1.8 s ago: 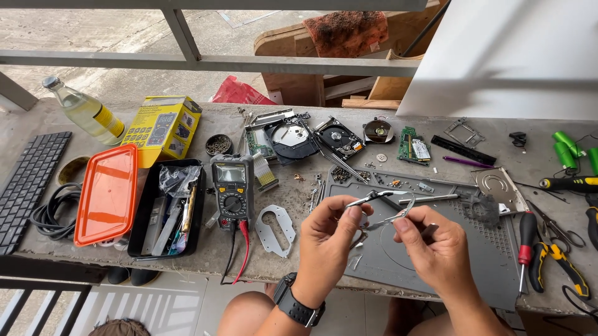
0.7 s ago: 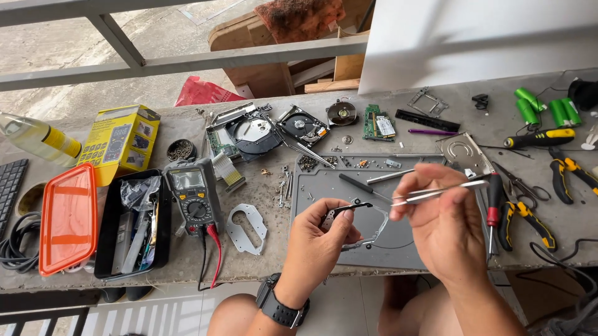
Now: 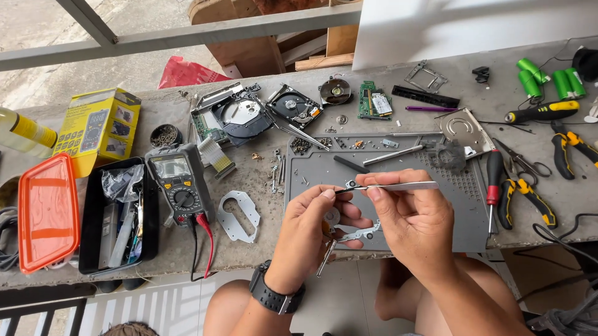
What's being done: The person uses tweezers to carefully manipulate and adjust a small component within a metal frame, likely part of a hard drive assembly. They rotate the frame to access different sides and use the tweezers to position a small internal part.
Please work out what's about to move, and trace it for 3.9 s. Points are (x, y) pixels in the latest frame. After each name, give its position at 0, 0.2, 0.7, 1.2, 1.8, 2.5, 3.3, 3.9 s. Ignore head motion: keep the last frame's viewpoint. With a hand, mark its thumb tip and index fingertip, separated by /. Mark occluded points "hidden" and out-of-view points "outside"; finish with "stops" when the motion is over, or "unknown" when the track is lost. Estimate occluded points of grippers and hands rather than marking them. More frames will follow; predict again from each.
metal drive frame with spindle motor: (350, 215) (349, 210) (352, 210) (352, 210) (359, 208) (350, 213) (346, 209) (346, 203)
silver tweezers: (391, 187) (387, 184) (386, 187) (384, 201) (390, 195) (391, 187) (366, 204) (378, 206)
left hand: (332, 193)/(349, 199) (331, 187)/(348, 198) (334, 187)/(352, 197) (332, 192)/(348, 197) (339, 194)/(349, 198) (319, 190)/(355, 195) (310, 184)/(352, 192) (330, 187)/(343, 181)
right hand: (373, 189)/(378, 182) (370, 186)/(373, 178) (368, 188)/(375, 181) (361, 193)/(367, 194) (366, 193)/(371, 188) (369, 190)/(369, 189) (363, 202)/(357, 201) (360, 192)/(353, 189)

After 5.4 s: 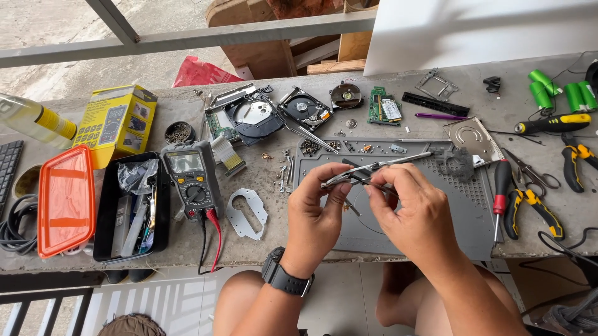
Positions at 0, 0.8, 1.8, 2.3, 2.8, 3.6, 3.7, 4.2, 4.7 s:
metal drive frame with spindle motor: (355, 179) (368, 186) (375, 192) (375, 193) (376, 193) (376, 197) (376, 194) (384, 196) (391, 200)
left hand: (344, 182)/(346, 165) (346, 194)/(357, 184) (340, 208)/(359, 189) (342, 206)/(358, 188) (347, 203)/(339, 166) (358, 209)/(346, 174) (359, 224)/(349, 185) (355, 216)/(357, 179) (360, 217)/(366, 176)
right hand: (375, 183)/(376, 185) (377, 194)/(376, 187) (383, 204)/(382, 195) (383, 204)/(382, 198) (383, 204)/(383, 201) (383, 209)/(381, 202) (387, 205)/(381, 199) (382, 207)/(379, 202) (396, 210)/(389, 208)

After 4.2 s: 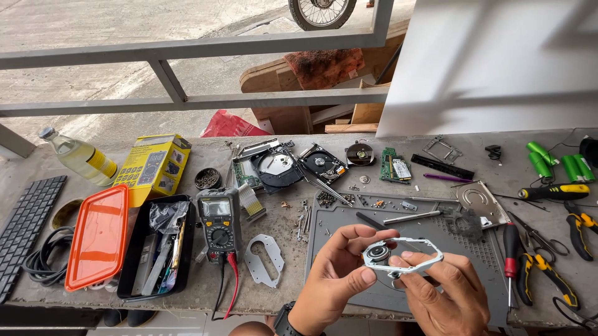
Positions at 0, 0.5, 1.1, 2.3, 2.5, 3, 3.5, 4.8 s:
metal drive frame with spindle motor: (400, 255) (407, 259) (395, 244) (385, 241) (374, 242) (374, 238) (356, 236) (352, 225)
silver tweezers: hidden hidden (443, 255) (430, 255) (426, 255) (430, 250) (417, 244) (409, 243)
left hand: (374, 273)/(374, 236) (379, 275)/(383, 234) (377, 269)/(364, 224) (355, 248)/(372, 239) (349, 238)/(366, 235) (354, 250)/(369, 234) (360, 237)/(357, 235) (351, 224)/(349, 233)
right hand: (398, 265)/(395, 260) (411, 269)/(405, 266) (415, 264)/(427, 247) (407, 250)/(399, 242) (397, 250)/(395, 245) (396, 239)/(398, 238) (409, 245)/(392, 234) (392, 247)/(403, 241)

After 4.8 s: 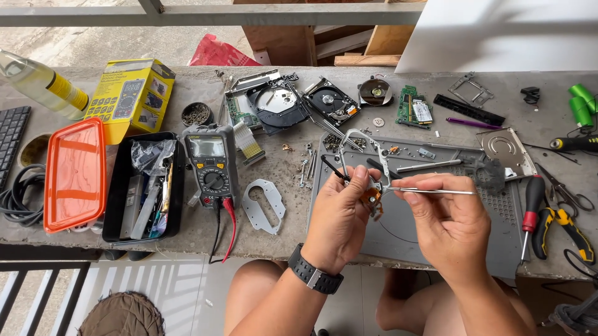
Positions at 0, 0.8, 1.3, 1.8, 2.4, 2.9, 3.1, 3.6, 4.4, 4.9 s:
metal drive frame with spindle motor: (363, 170) (361, 172) (356, 175) (355, 179) (365, 175) (377, 172) (376, 171) (368, 168) stops
silver tweezers: (430, 191) (407, 205) (413, 206) (414, 209) (421, 206) (438, 179) (437, 177) (446, 182) (437, 190) (434, 186)
left hand: (362, 168)/(358, 178) (362, 172)/(353, 179) (362, 177)/(352, 178) (363, 182)/(350, 178) (367, 177)/(365, 179) (385, 186)/(380, 168) (385, 183)/(384, 166) (371, 173)/(372, 160) (371, 174)/(374, 167) (372, 173)/(375, 168)
right hand: (409, 195)/(422, 188) (394, 201)/(394, 197) (389, 199)/(395, 199) (391, 202)/(397, 204) (404, 204)/(411, 200) (417, 186)/(426, 180) (417, 182)/(425, 175) (425, 185)/(439, 176) (415, 189)/(426, 186) (408, 190)/(420, 182)

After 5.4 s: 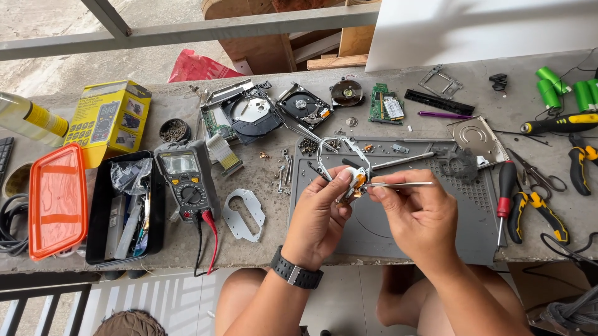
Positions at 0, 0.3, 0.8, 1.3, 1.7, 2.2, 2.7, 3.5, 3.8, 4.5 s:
metal drive frame with spindle motor: (345, 170) (343, 169) (365, 185) (370, 191) (391, 196) (391, 198) (378, 200) (371, 198) (376, 197) (391, 196)
silver tweezers: (400, 184) (405, 183) (399, 194) (417, 185) (426, 179) (435, 178) (424, 183) (418, 185) (426, 181) (424, 171)
left hand: (349, 170)/(350, 169) (348, 170)/(348, 170) (357, 186)/(365, 183) (358, 181)/(393, 207) (352, 180)/(400, 220) (379, 193)/(367, 180) (370, 185)/(373, 177) (364, 182)/(368, 176) (367, 189)/(372, 171) (355, 191)/(374, 171)
right hand: (378, 188)/(388, 182) (384, 184)/(394, 177) (382, 187)/(373, 175) (390, 175)/(384, 173) (400, 165)/(395, 167) (406, 164)/(401, 167) (397, 173)/(393, 175) (394, 173)/(389, 176) (400, 173)/(392, 179) (403, 168)/(393, 170)

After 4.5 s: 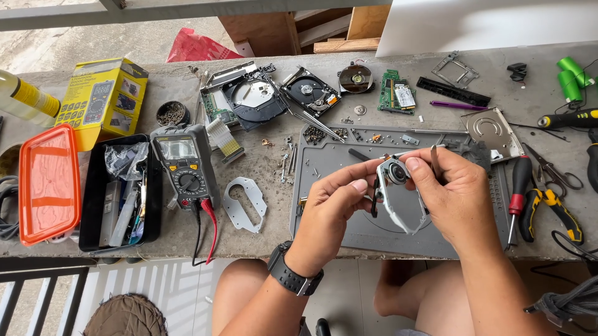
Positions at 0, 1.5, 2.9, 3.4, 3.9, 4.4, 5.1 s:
metal drive frame with spindle motor: (400, 189) (392, 186) (375, 192) (417, 178) (416, 176) (416, 173) (396, 175)
silver tweezers: (435, 164) (408, 172) (413, 174) (410, 161) (405, 167) (407, 166) (402, 166)
left hand: (363, 184)/(384, 164) (385, 187)/(373, 164) (373, 179)/(368, 162) (387, 193)/(380, 157) (379, 191)/(375, 155) (373, 191)/(376, 155) (374, 177)/(369, 164)
right hand: (413, 161)/(402, 162) (390, 169)/(381, 174) (392, 167)/(382, 168) (396, 166)/(391, 169) (389, 168)/(387, 175) (388, 167)/(387, 177) (379, 169)/(375, 172)

